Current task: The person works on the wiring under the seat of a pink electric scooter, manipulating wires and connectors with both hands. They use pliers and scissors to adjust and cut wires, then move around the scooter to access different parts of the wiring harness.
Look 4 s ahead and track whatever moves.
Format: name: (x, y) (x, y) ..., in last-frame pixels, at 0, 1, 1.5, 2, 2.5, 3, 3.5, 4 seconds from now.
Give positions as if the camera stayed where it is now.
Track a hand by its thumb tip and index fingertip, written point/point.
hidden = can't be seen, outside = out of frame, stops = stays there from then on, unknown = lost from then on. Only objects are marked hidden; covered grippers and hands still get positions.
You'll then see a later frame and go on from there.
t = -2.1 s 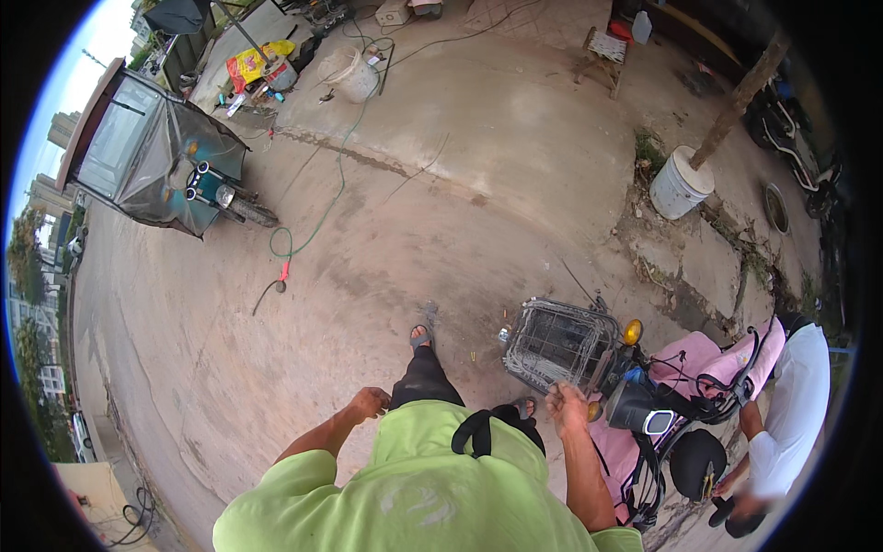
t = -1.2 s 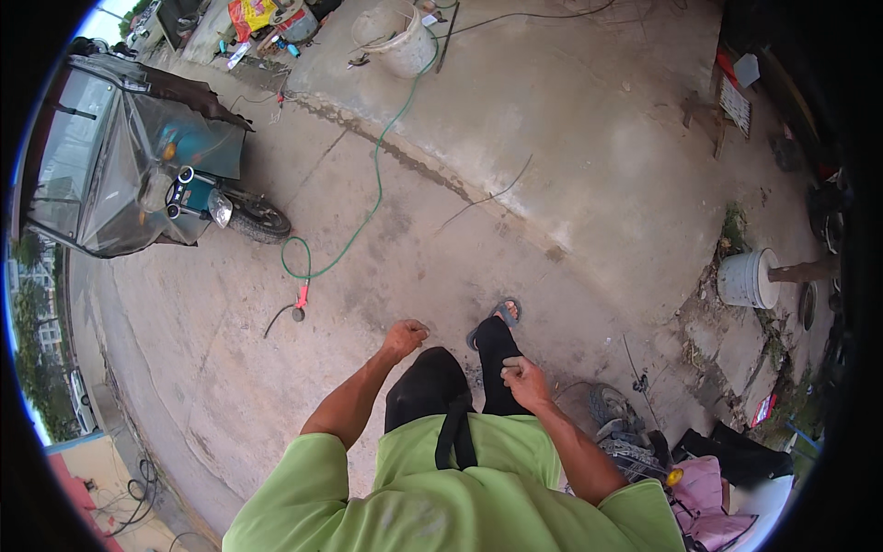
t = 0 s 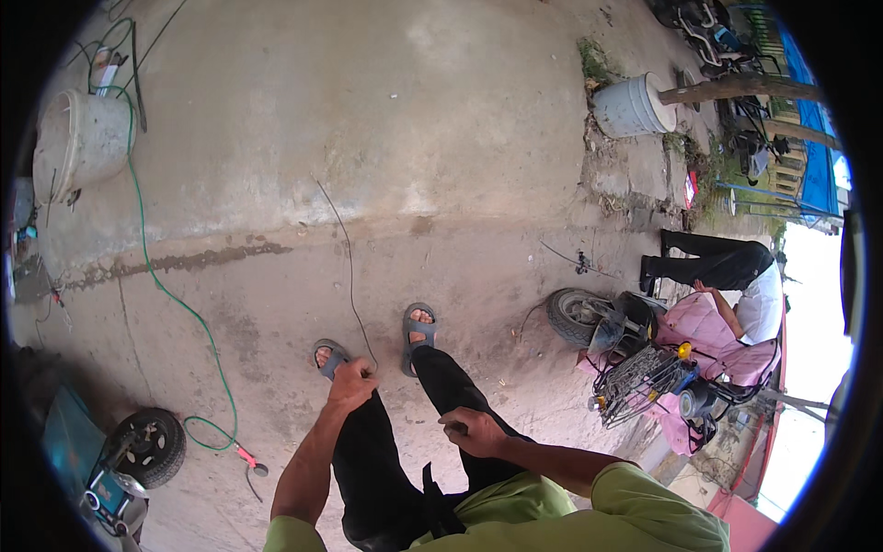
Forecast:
thin black wire: (350, 273) hidden hidden (688, 487) (704, 459) (702, 465) stops
short red wire: hidden outside (654, 545) (708, 501) (722, 475) (736, 459) stops
left hand: (372, 378)/(369, 374) outside (686, 514)/(686, 511) (716, 496)/(707, 497) (754, 462)/(744, 461) (738, 464)/(734, 463) stops
right hand: (449, 435)/(446, 425) outside outside (706, 504)/(699, 504) (719, 483)/(714, 484) (722, 480)/(720, 475) (720, 480)/(718, 476) (728, 474)/(727, 470)

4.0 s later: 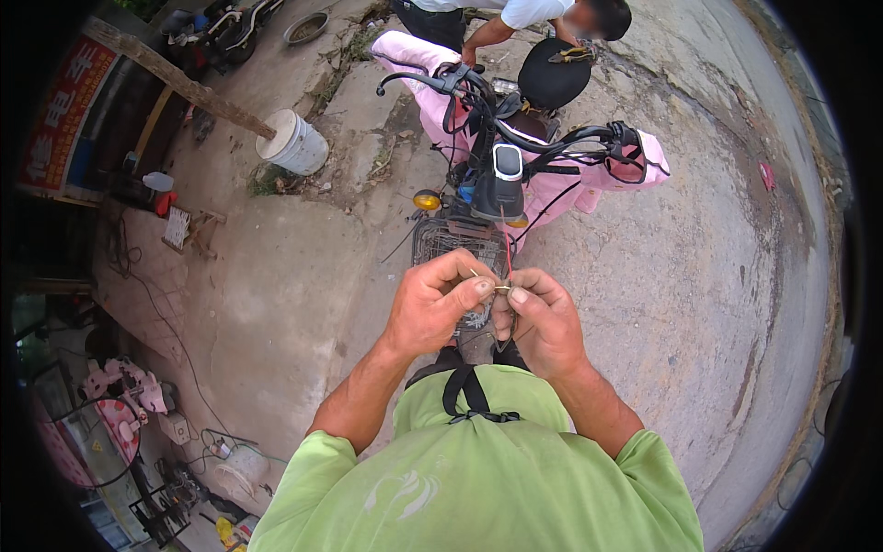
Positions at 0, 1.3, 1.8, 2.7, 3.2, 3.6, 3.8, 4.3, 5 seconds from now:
thin black wire: (505, 306) (513, 291) (491, 295) (496, 314) (493, 312) (422, 322) (381, 342) (315, 465) (269, 529)
short red wire: (508, 262) (513, 294) (469, 259) (530, 285) (511, 286) (415, 296) (364, 317) (286, 451) (255, 522)
left hand: (484, 279)/(489, 282) (512, 314)/(508, 310) (471, 258)/(468, 262) (485, 303)/(479, 304) (478, 325)/(472, 332) (396, 327)/(404, 324) (431, 389)/(420, 386) (421, 464)/(421, 465) (404, 500)/(415, 492)
right hand: (518, 289)/(506, 287) (521, 259)/(511, 268) (505, 271)/(493, 261) (506, 306)/(502, 306) (489, 307)/(495, 309) (418, 331)/(422, 328) (382, 348)/(385, 347) (303, 462)/(307, 459) (259, 525)/(262, 524)

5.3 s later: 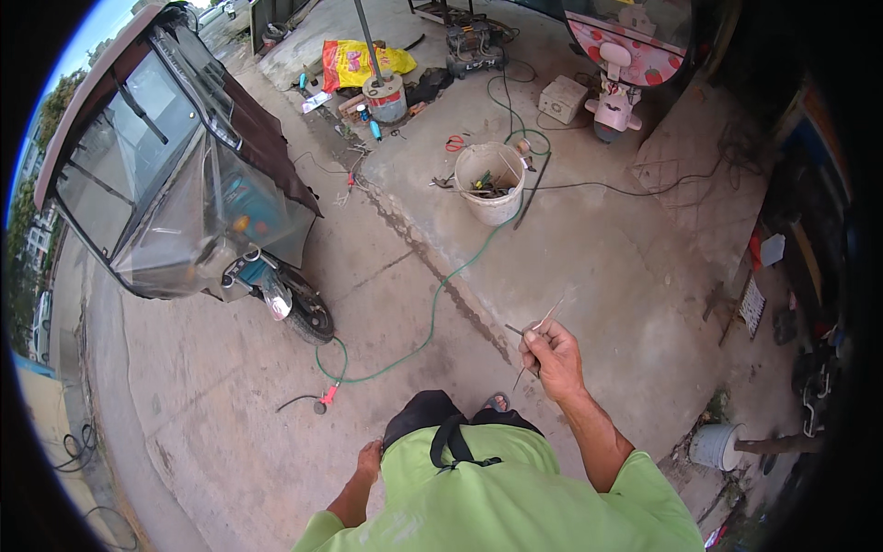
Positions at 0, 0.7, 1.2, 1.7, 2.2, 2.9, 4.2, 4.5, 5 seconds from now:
thin black wire: (526, 362) (480, 174) (490, 147) (469, 209) (459, 222) (465, 145) (448, 227) (467, 227) (449, 184)
short red wire: (545, 317) (501, 144) (515, 135) hidden hidden hidden (483, 239) (489, 237) (479, 184)
orange-handled scissors: (457, 142) (457, 142) (457, 142) (457, 142) (453, 154) (440, 118) (426, 203) (431, 196) (483, 156)
left hand: (379, 442)/(385, 447) (363, 193)/(365, 196) (400, 174)/(400, 178) (449, 158)/(451, 158) (446, 160)/(449, 150) (434, 122)/(443, 129) (414, 216)/(431, 222) (423, 212)/(439, 218) (463, 177)/(505, 178)
right hand: (528, 333)/(526, 340) (486, 153)/(488, 159) (502, 140)/(501, 142) (471, 205)/(472, 211) (461, 214)/(461, 221) (484, 143)/(480, 145) (462, 221)/(463, 228) (465, 221)/(466, 228) (451, 186)/(451, 191)

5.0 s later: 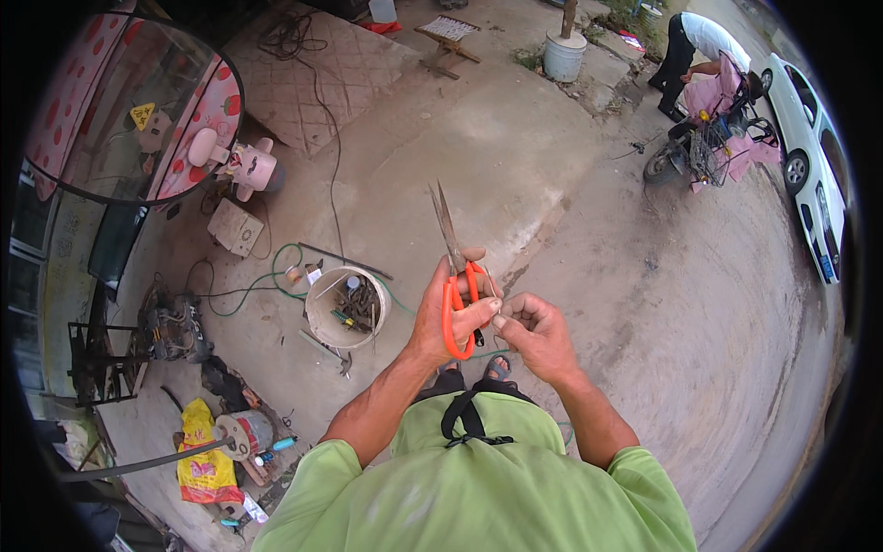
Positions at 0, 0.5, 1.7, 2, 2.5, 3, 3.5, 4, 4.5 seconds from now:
thin black wire: (495, 324) (475, 333) (341, 441) (265, 464) (217, 492) (217, 524) hidden hidden hidden
short red wire: (491, 287) (466, 311) (281, 442) (254, 458) (219, 497) (218, 526) hidden hidden hidden
orange-handled scissors: (459, 283) (412, 313) (259, 461) (225, 485) (197, 526) outside (188, 540) (172, 500) (189, 489)
left hand: (492, 305)/(476, 256) (459, 321)/(436, 276) (285, 445)/(267, 421) (246, 469)/(232, 452) (214, 513)/(211, 508) (222, 548)/(219, 547) (194, 531)/(201, 526) (195, 514)/(200, 508) (217, 499)/(224, 504)
right hand: (497, 321)/(499, 322) (483, 327)/(484, 326) (322, 426)/(325, 424) (261, 452)/(264, 451) (219, 488)/(222, 487) (214, 523)/(218, 522) (208, 528)/(212, 528) (185, 505)/(188, 506) (196, 500)/(200, 501)

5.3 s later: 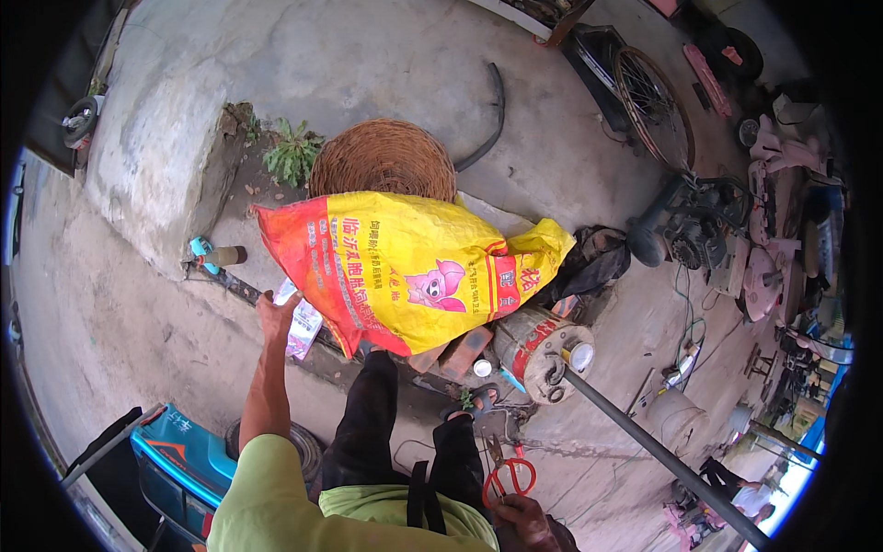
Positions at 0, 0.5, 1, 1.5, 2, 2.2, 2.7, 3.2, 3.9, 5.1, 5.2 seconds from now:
orange-handled scissors: (505, 473) (504, 474) (492, 469) (489, 482) (488, 476) (486, 472) (498, 478) (495, 488) (597, 540) (649, 551) (648, 548)
yellow and red feed sack: (403, 269) (517, 255) (542, 268) (443, 234) (474, 218) (561, 231) (457, 234) (457, 234) (457, 234) hidden hidden
small wooden stool frame: hidden (365, 279) (365, 279) (365, 279) (365, 279) (365, 279) (353, 282) (321, 340) hidden hidden hidden
left hand: (304, 295)/(279, 291) (506, 285)/(507, 278) (408, 296)/(412, 299) (396, 303)/(382, 296) (430, 273)/(437, 269) (461, 296)/(458, 287) (387, 283)/(386, 279) (297, 300)/(290, 307) (517, 419)/(498, 416) (651, 489)/(649, 483) (654, 492)/(651, 486)
right hand: (493, 509)/(489, 505) (496, 506)/(493, 504) (487, 506)/(483, 502) (474, 510)/(472, 510) (472, 504)/(468, 504) (475, 502)/(471, 502) (480, 505)/(478, 504) (475, 519)/(471, 515) (576, 550)/(570, 550) (652, 549)/(650, 549) (651, 545)/(649, 544)

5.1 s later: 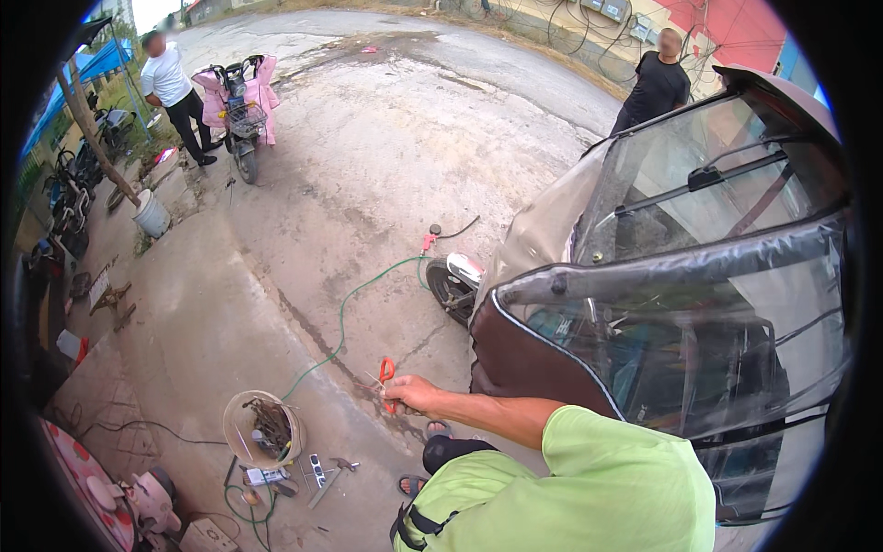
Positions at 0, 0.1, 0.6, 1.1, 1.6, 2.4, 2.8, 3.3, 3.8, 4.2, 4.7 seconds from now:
thin black wire: (382, 396) (365, 358) (363, 303) (391, 218) (375, 168) (395, 106) (390, 85) (377, 52) (356, 47) hidden hidden
orange-handled scissors: (386, 381) (373, 353) (357, 271) (390, 202) (382, 154) (404, 98) (391, 82) (373, 51) (350, 47) (320, 37) (307, 43)
small wooden stool frame: hidden hidden hidden hidden hidden (273, 127) (285, 97) (302, 94) (303, 73) (300, 62) (278, 80)
left hand: (359, 466)/(363, 474) (351, 451)/(355, 460) (308, 403)/(314, 414) (271, 309)/(275, 320) (275, 251)/(276, 262) (278, 158)/(274, 167) (290, 119)/(283, 129) (319, 107)/(316, 116) (320, 82)/(320, 89) (311, 74)/(312, 80) (297, 87)/(300, 91)
right hand: (382, 392)/(387, 399) (367, 359)/(371, 366) (350, 271)/(351, 277) (386, 200)/(386, 203) (381, 153)/(381, 155) (407, 94)/(407, 95) (394, 79)/(394, 79) (376, 48)/(374, 51) (350, 46)/(349, 48) (320, 35)/(321, 36) (307, 41)/(308, 42)

